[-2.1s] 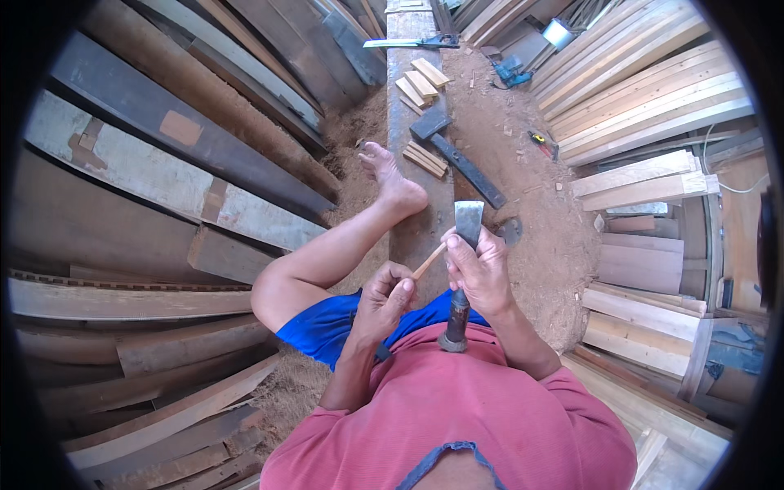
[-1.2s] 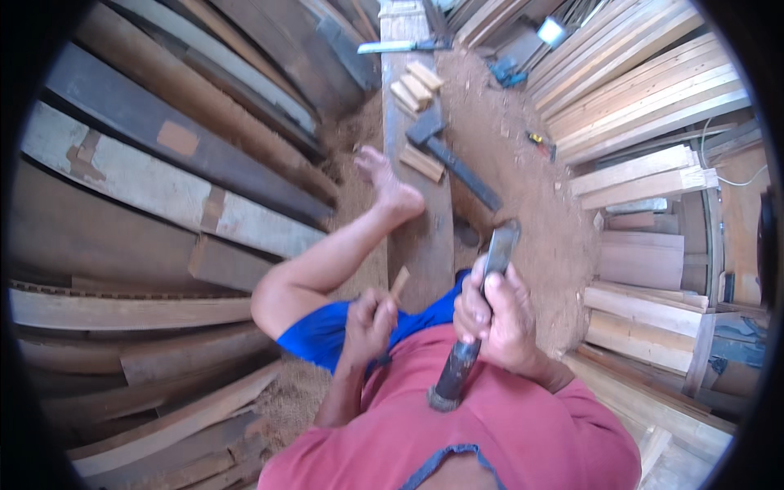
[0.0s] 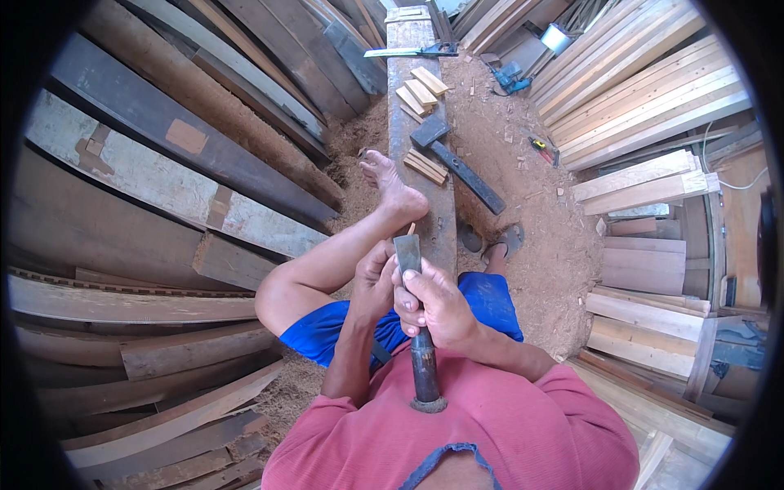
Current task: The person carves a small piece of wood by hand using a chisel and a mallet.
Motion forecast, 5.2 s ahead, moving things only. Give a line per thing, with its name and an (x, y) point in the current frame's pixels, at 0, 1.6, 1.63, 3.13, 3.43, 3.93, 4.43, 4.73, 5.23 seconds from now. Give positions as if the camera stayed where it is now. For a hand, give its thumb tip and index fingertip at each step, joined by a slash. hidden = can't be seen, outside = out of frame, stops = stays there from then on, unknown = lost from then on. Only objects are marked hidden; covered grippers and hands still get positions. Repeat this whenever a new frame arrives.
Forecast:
steel chisel with dark handle: (418, 323) (420, 330) (422, 331) (457, 321) (411, 324) (458, 324) (415, 328) (449, 320) (453, 264)
thin tapered wooden peg: (408, 235) (420, 220) (419, 224) (392, 264) (402, 206) (412, 273) (409, 215) (410, 279) (419, 262)
left hand: (398, 254)/(406, 264) (398, 229)/(416, 243) (398, 231)/(417, 246) (382, 278)/(399, 294) (375, 227)/(397, 236) (392, 285)/(399, 293) (381, 227)/(398, 249) (389, 281)/(401, 301) (402, 256)/(422, 272)
right hand: (409, 270)/(400, 277) (414, 273)/(404, 282) (414, 273)/(404, 284) (463, 283)/(450, 290) (400, 270)/(392, 279) (460, 285)/(447, 293) (403, 279)/(396, 291) (452, 283)/(437, 291) (438, 231)/(432, 228)

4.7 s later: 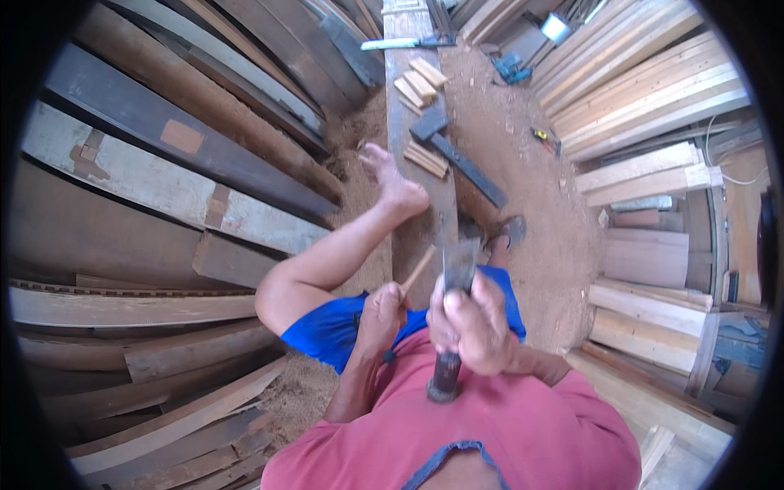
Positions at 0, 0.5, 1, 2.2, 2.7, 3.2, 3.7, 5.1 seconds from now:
steel chisel with dark handle: (452, 321) (456, 261) (416, 325) (425, 322) (479, 265) (474, 277) (483, 278) (516, 285)
thin tapered wooden peg: (413, 276) (422, 259) (413, 215) (415, 230) (427, 264) (424, 237) (439, 240) hidden
left hand: (391, 278)/(403, 297) (404, 253)/(424, 269) (387, 230)/(401, 243) (383, 243)/(400, 255) (401, 262)/(400, 264) (410, 229)/(408, 211) (426, 230)/(424, 201) (445, 208)/(439, 186)
right hand: (455, 283)/(441, 290) (442, 228)/(435, 224) (406, 273)/(395, 279) (414, 274)/(404, 281) (469, 225)/(459, 231) (454, 244)/(447, 255) (452, 254)/(447, 261) (514, 263)/(511, 272)

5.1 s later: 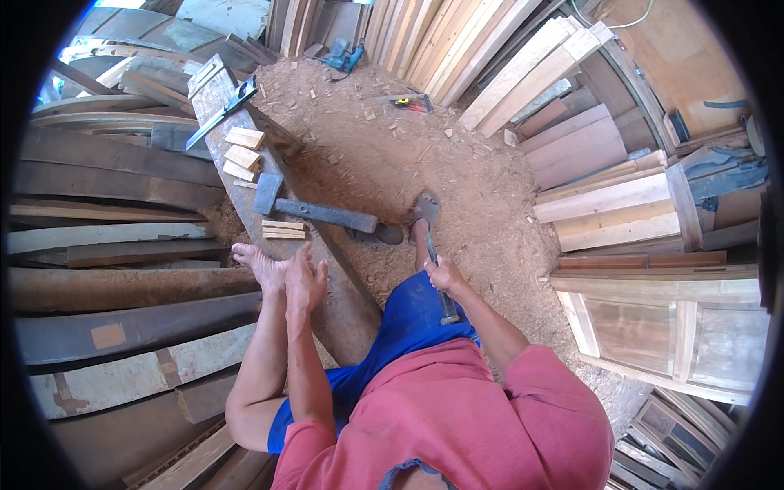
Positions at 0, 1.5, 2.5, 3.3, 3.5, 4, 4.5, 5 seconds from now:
steel chisel with dark handle: (440, 278) (427, 276) (357, 291) (347, 310) (341, 315) (344, 311) (345, 323) (336, 319)
small flat wooden stick: (283, 235) (279, 238) (277, 324) (319, 331) (313, 333) (310, 327) (288, 325) (304, 328)
small flat wooden stick: (283, 230) (284, 242) (313, 317) stops
left hand: (322, 265)/(306, 248) (299, 250)/(278, 250) (287, 326)/(279, 313) (317, 339)/(334, 344) (312, 337)/(333, 340) (314, 337)/(307, 327) (288, 329)/(281, 314) (308, 327)/(307, 322)
right hand: (425, 260)/(428, 269) (408, 261)/(411, 268) (327, 280)/(338, 280) (319, 310)/(318, 309) (312, 310)/(310, 309) (317, 308)/(314, 303) (318, 316)/(317, 310) (307, 317)/(305, 310)

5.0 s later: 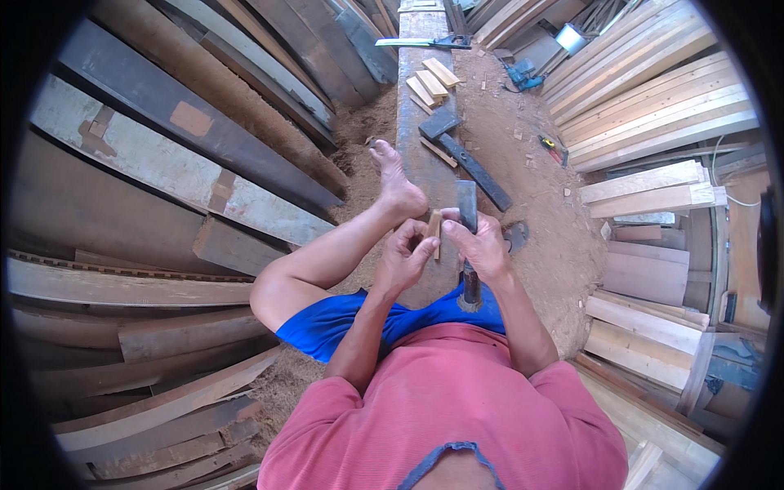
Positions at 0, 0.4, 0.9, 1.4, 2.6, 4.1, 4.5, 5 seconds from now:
steel chisel with dark handle: (469, 245) (460, 252) (410, 312) (431, 291) (410, 324) (467, 305) (460, 257) (430, 289)
small flat wooden stick: (431, 234) (424, 239) (410, 218) (395, 232) (398, 224) hidden (422, 251) (405, 217)
left hand: (433, 236)/(432, 233) (418, 229)/(437, 244) (398, 222)/(410, 242) (384, 232)/(402, 249) (384, 235)/(404, 249) (404, 290)/(411, 308) (419, 254)/(425, 265) (391, 221)/(410, 243)
right hand: (449, 225)/(445, 220) (456, 220)/(445, 217) (407, 272)/(397, 275) (433, 248)/(422, 251) (404, 283)/(394, 292) (469, 275)/(458, 282) (443, 233)/(445, 227) (433, 242)/(421, 238)

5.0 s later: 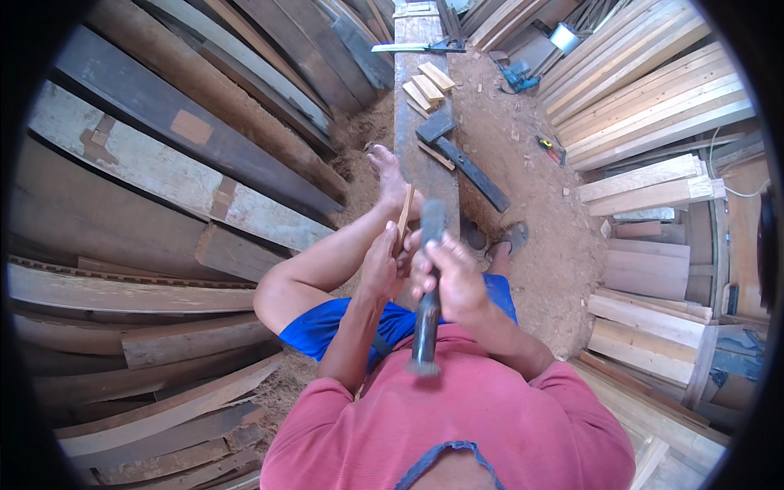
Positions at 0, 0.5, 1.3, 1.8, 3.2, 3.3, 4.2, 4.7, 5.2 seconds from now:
steel chisel with dark handle: (429, 289) (419, 319) (408, 312) (460, 295) (410, 320) (457, 308) (407, 316) (477, 298) (424, 317)
small flat wooden stick: (403, 219) (406, 224) (406, 202) (393, 281) (402, 230) (403, 304) (402, 212) (405, 307) (417, 232)
left hand: (389, 224)/(409, 245) (390, 244)/(412, 257) (389, 219)/(406, 230) (383, 279)/(401, 296) (387, 256)/(399, 268) (392, 302)/(396, 315) (389, 219)/(407, 240) (397, 308)/(403, 326) (394, 272)/(404, 278)
right hand: (431, 243)/(419, 240) (412, 285)/(400, 292) (402, 267)/(393, 272) (468, 253)/(456, 259) (410, 279)/(403, 289) (473, 272)/(461, 281) (407, 266)/(396, 270) (485, 255)/(470, 261) (427, 274)/(417, 285)

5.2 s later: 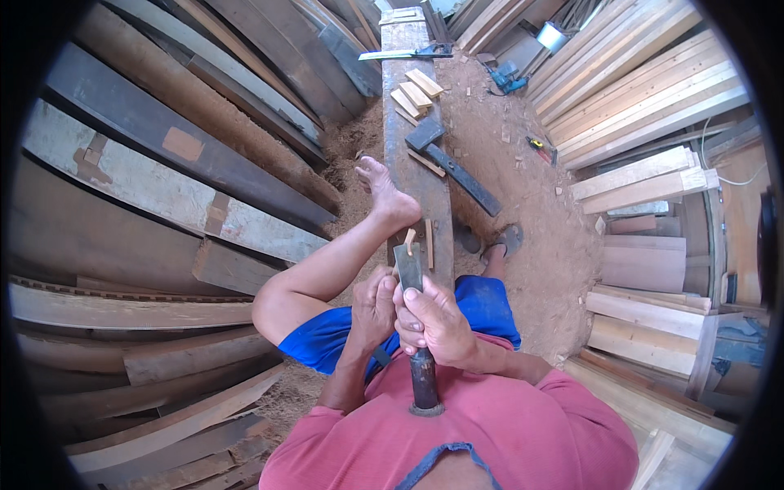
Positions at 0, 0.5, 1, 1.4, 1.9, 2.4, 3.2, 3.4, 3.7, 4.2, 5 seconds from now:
steel chisel with dark handle: (418, 328) (458, 268) (453, 269) (412, 327) (482, 304) (409, 329) (460, 255) (456, 260) (434, 286) (413, 330) (405, 331)
small flat wooden stick: (408, 244) (422, 265) (419, 243) (403, 229) (401, 308) (406, 226) (422, 265) (423, 266) (404, 231) (411, 222) (399, 225)
left hand: (387, 285)/(397, 290) (410, 274)/(418, 281) (403, 249)/(422, 267) (384, 242)/(401, 258) (391, 311)/(398, 327) (383, 239)/(398, 258) (400, 270)/(419, 291) (407, 269)/(422, 292) (390, 240)/(410, 255) (388, 242)/(401, 262) (379, 251)/(390, 266)
right hand: (418, 287)/(409, 297) (440, 243)/(442, 245) (456, 228)/(446, 224) (405, 283)/(394, 286) (493, 256)/(482, 257) (399, 288)/(390, 291) (442, 229)/(443, 225) (439, 231)/(438, 225) (437, 236)/(426, 233) (404, 286)/(396, 290) (394, 288)/(387, 294)

